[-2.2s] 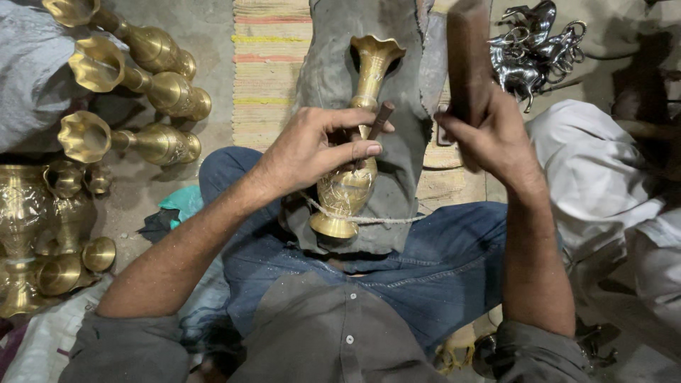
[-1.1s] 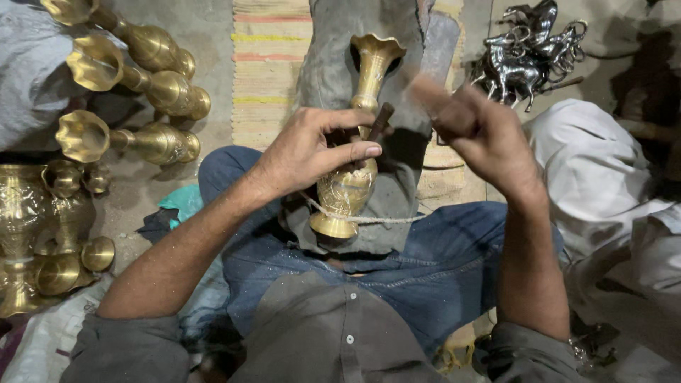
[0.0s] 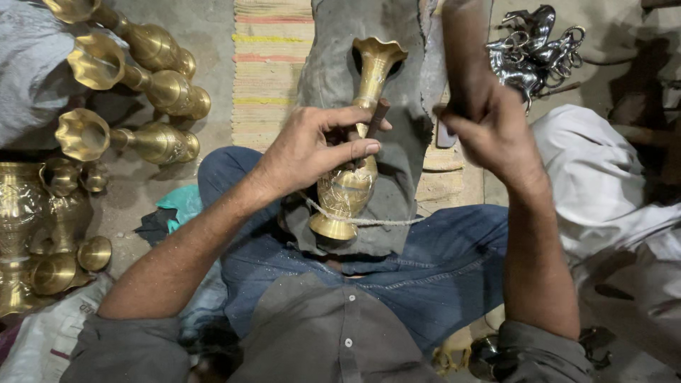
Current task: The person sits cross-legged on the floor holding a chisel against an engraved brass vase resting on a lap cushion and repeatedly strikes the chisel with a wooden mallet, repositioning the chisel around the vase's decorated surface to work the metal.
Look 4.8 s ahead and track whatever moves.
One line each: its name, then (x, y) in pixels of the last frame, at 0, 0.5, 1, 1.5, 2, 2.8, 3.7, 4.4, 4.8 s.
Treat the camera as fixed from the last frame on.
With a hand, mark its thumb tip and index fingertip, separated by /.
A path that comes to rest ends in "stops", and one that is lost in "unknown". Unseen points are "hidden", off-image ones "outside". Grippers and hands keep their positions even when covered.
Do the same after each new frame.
wooden mallet: (467, 64) (462, 64) (438, 94) (434, 84) (448, 51) (430, 71) (438, 40) (425, 58) (433, 38)
metal chisel: (375, 124) (374, 123) (371, 122) (369, 120) (368, 121) (366, 117) (362, 122) stops
left hand: (374, 151)/(381, 127) (373, 148)/(375, 121) (374, 149)/(381, 125) (374, 146)/(379, 119) (372, 145)/(377, 121) (370, 142)/(373, 119) (368, 144)/(369, 120) stops
right hand: (437, 118)/(451, 112) (436, 120)/(442, 102) (446, 119)/(457, 93) (446, 109)/(453, 86) (447, 108)/(458, 85) (439, 104)/(446, 79) (443, 104)/(451, 87) stops

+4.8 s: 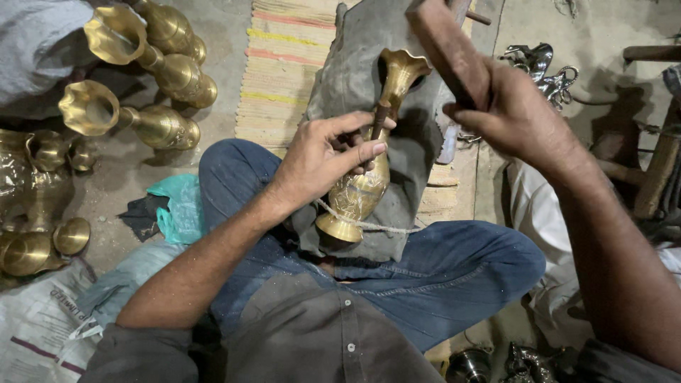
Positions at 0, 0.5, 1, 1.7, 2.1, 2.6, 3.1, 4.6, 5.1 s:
wooden mallet: (453, 59) (438, 102) (436, 95) (440, 77) (436, 100) (443, 72) (445, 56) (425, 88) (431, 71)
metal chisel: (377, 127) (373, 129) (371, 129) (370, 128) (369, 132) (369, 130) (365, 130) (361, 139) (359, 142)
left hand: (381, 150)/(386, 127) (377, 152)/(379, 126) (375, 152)/(375, 130) (375, 150)/(372, 126) (375, 154)/(371, 129) (374, 154)/(369, 129) (372, 154)/(371, 129) (370, 161)/(363, 139) (369, 164)/(363, 143)
right hand: (456, 123)/(461, 106) (457, 121)/(463, 94) (459, 111)/(461, 86) (457, 108)/(466, 85) (459, 114)/(459, 88) (457, 109)/(464, 88) (460, 104)/(465, 88) (452, 112)/(463, 92) (454, 105)/(463, 94)

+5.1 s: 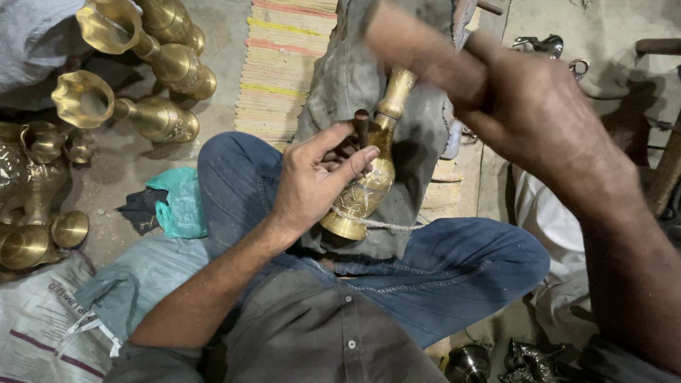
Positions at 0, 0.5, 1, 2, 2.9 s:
wooden mallet: (438, 60) (453, 99) (433, 80) (429, 94) (431, 89)
metal chisel: (362, 134) (362, 143) (363, 143) (360, 151) (360, 155)
left hand: (372, 157)/(366, 135) (373, 160)/(363, 140) (370, 162)/(360, 143) (370, 171)/(362, 152) (369, 173)/(359, 155)
right hand: (461, 96)/(472, 84) (461, 100)/(472, 79) (460, 98)/(472, 75) (457, 107)/(469, 80) (449, 116)/(466, 93)

